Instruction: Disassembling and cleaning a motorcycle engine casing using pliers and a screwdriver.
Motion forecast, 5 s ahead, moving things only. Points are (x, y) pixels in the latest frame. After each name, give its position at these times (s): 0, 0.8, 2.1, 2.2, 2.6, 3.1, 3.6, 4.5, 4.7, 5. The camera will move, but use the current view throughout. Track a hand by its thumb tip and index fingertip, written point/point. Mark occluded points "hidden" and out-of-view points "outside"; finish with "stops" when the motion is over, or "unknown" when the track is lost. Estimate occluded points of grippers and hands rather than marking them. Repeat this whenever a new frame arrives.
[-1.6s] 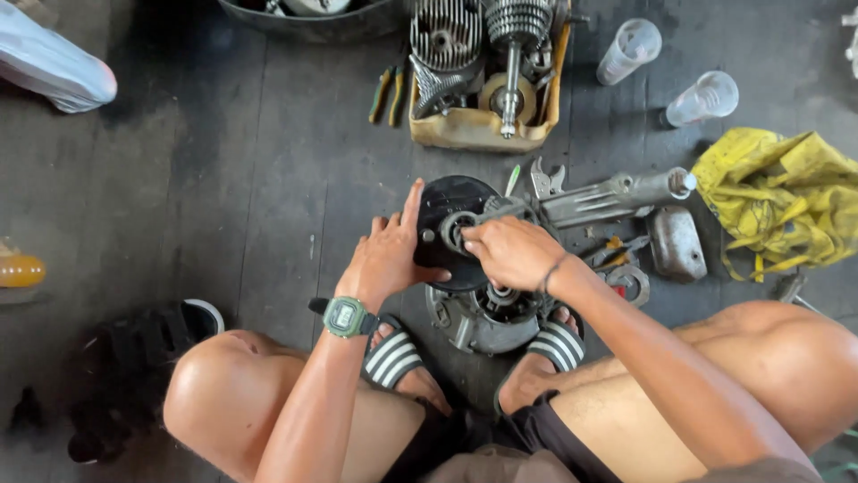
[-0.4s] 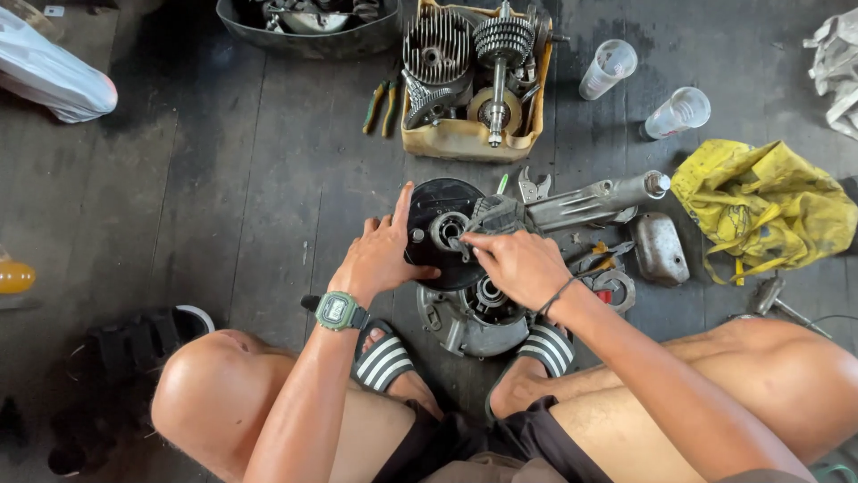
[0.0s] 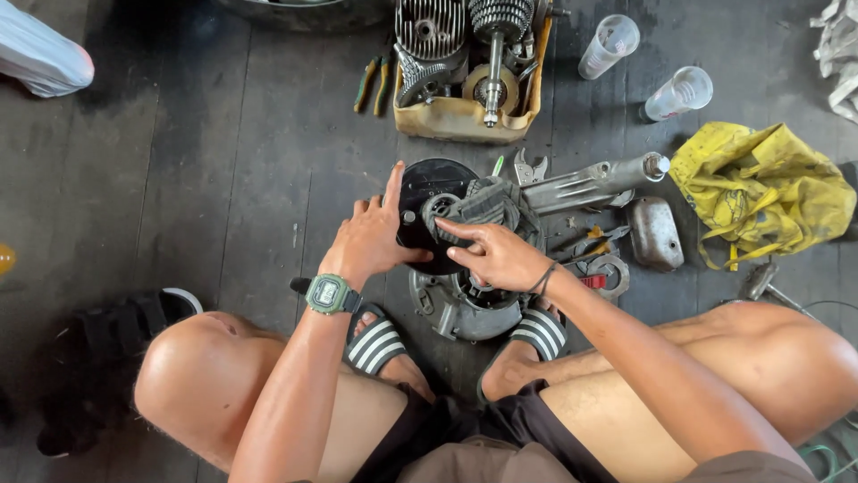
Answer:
silver engine casing: (476, 248) (479, 248) (491, 242) (493, 241) (494, 235) (483, 234) (481, 229) (480, 225) (484, 224) (498, 226)
gray striped rag: (485, 209) (468, 213) (663, 266) (670, 267) (672, 220) stops
left hand: (431, 256)/(396, 166) (430, 254)/(394, 165) (428, 252)/(394, 168) (429, 252)/(396, 167) (432, 205)/(398, 156) (421, 203)/(394, 174) (408, 207)/(384, 180) (394, 203)/(385, 186) (389, 204)/(384, 185) (389, 206)/(391, 183)
right hand: (457, 251)/(437, 225) (468, 232)/(456, 224) unknown

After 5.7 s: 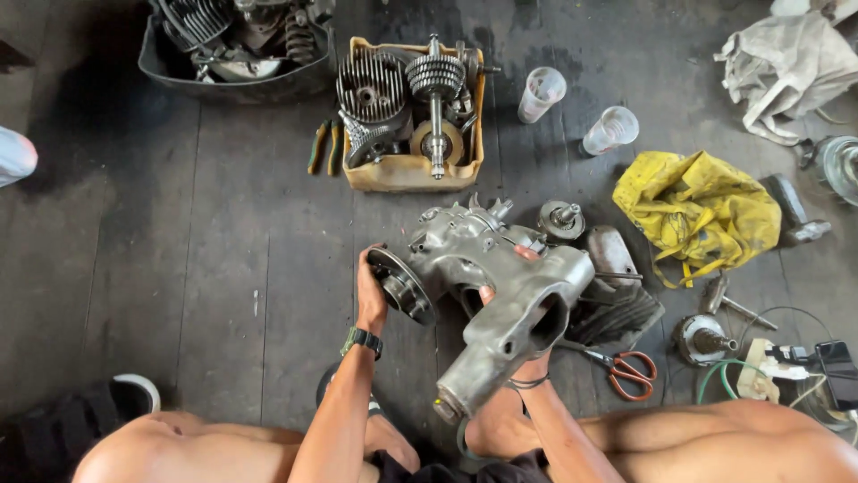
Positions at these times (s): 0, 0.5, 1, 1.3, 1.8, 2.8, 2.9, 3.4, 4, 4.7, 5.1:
silver engine casing: (485, 288) (467, 290) (457, 286) (465, 278) (418, 262) (402, 282) (405, 281) (403, 293) (407, 298) (405, 318) (410, 316)
gray striped rag: (617, 314) (617, 314) (617, 314) (617, 314) (617, 314) (685, 247) (591, 259) stops
left hand: (371, 258)/(383, 246) (365, 261)/(373, 244) (369, 263)/(383, 230) (427, 380)/(399, 294) (333, 376)/(300, 323) (312, 367)/(269, 316) (313, 361)/(269, 311) (308, 379)/(265, 322) (310, 388)/(270, 330) (278, 384)/(214, 364) (297, 369)/(243, 358)
right hand: (491, 285)/(533, 256) (456, 308)/(482, 279) (496, 299)/(470, 293) (457, 291)/(446, 272) (395, 351)/(393, 297) (799, 241)/(799, 233) (654, 246)/(662, 214) (459, 205)/(440, 183) (501, 200)/(496, 207) (457, 263)/(463, 283) (476, 269)/(477, 297)

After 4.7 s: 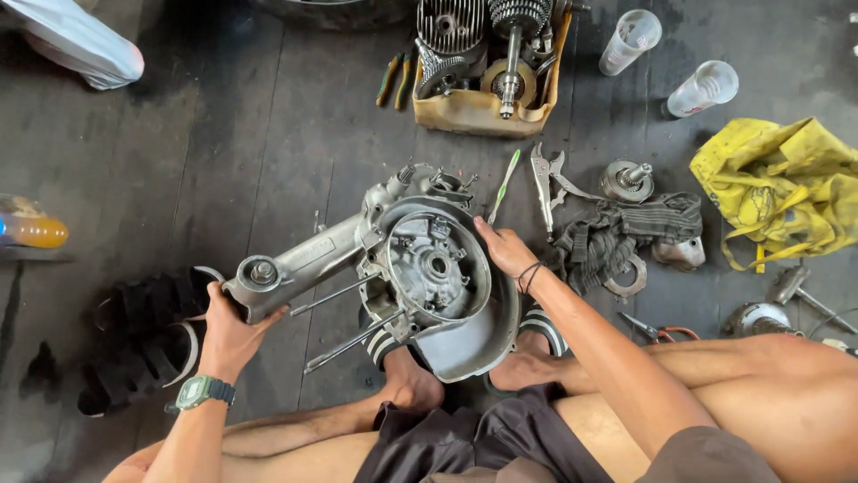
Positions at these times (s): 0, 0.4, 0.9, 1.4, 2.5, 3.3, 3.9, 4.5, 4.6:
silver engine casing: (416, 268) (421, 268) (441, 281) (444, 281) (445, 279) (447, 294) (441, 287) stops
red-orange handled pliers: (658, 331) (658, 331) (658, 331) (658, 331) (658, 331) (654, 367) (645, 359) (715, 373) (744, 379)
left hand: (289, 312)/(234, 285) (308, 301)/(260, 283) (346, 294)/(307, 280) (348, 305)/(309, 276) (449, 357)/(460, 348) (445, 365)/(446, 358) (435, 358)/(447, 354) (431, 350)/(444, 343) (429, 350)/(442, 346)
right hand: (474, 220)/(481, 245) (494, 230)/(492, 259) (518, 242)/(512, 256) (519, 243)/(513, 259) (549, 271)/(569, 235) (612, 373)/(622, 361) outside/(577, 472) unknown

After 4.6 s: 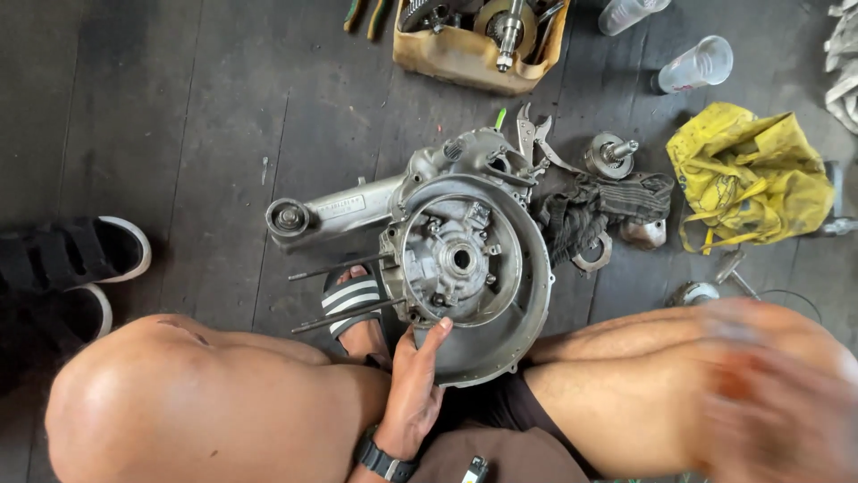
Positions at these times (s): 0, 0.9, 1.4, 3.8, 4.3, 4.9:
silver engine casing: (449, 252) (448, 247) (446, 245) (409, 247) (421, 244) (389, 285)
gray striped rag: (597, 208) (597, 208) (597, 208) (597, 208) (609, 211) (700, 270)
red-orange handled pliers: (735, 362) (502, 315) (500, 309) hidden hidden hidden
left hand: (443, 326)/(448, 318) (438, 321)/(443, 311) (433, 320)/(441, 309) (407, 379)/(391, 353) (399, 339)/(400, 318) (349, 388)/(351, 367)
right hand: (592, 478)/(614, 450) (517, 339)/(524, 304) (511, 335)/(524, 307) (795, 300)/outside (576, 251)/(585, 218) (709, 264)/(708, 267)

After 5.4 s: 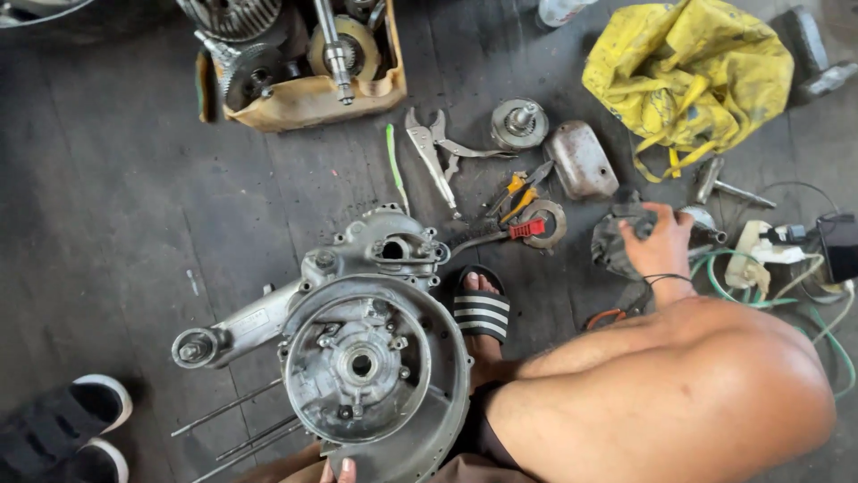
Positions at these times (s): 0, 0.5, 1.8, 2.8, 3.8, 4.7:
silver engine casing: (364, 341) (385, 344) (354, 375) stops
gray striped rag: (621, 236) (601, 245) stops
yellow-handled pliers: (520, 192) (529, 191) (616, 201) (474, 349) (467, 357) (451, 370)
right hand: (626, 227)/(646, 210) (518, 206)/(541, 211) (598, 333)/(559, 318) (428, 404)/(436, 399) (429, 424)/(431, 409) (385, 423)/(409, 435)

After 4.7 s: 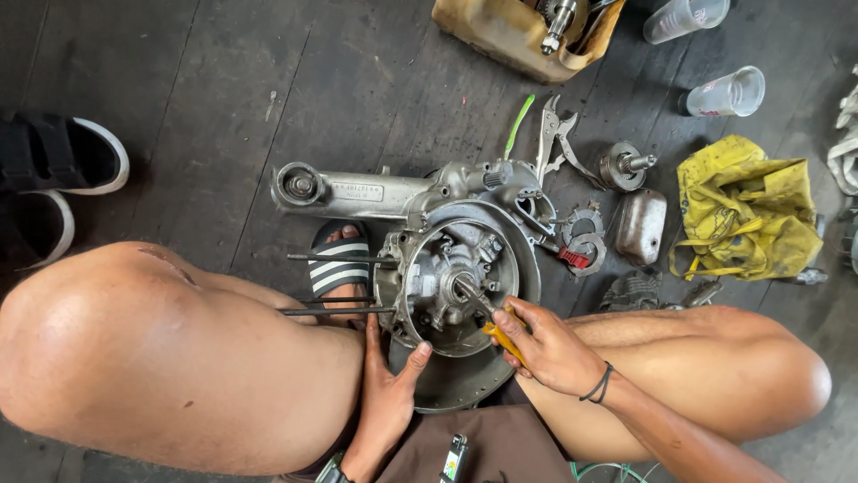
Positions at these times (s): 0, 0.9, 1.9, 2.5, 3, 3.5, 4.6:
yellow-handled pliers: (493, 318) (546, 301) (476, 262) (469, 260) (474, 258) (459, 257) (470, 261)
right hand: (494, 316)/(498, 338) (548, 326)/(558, 329) (472, 293)/(483, 281) (467, 295)/(476, 269) (469, 291)/(477, 268) (464, 296)/(467, 270) (467, 294)/(477, 276)

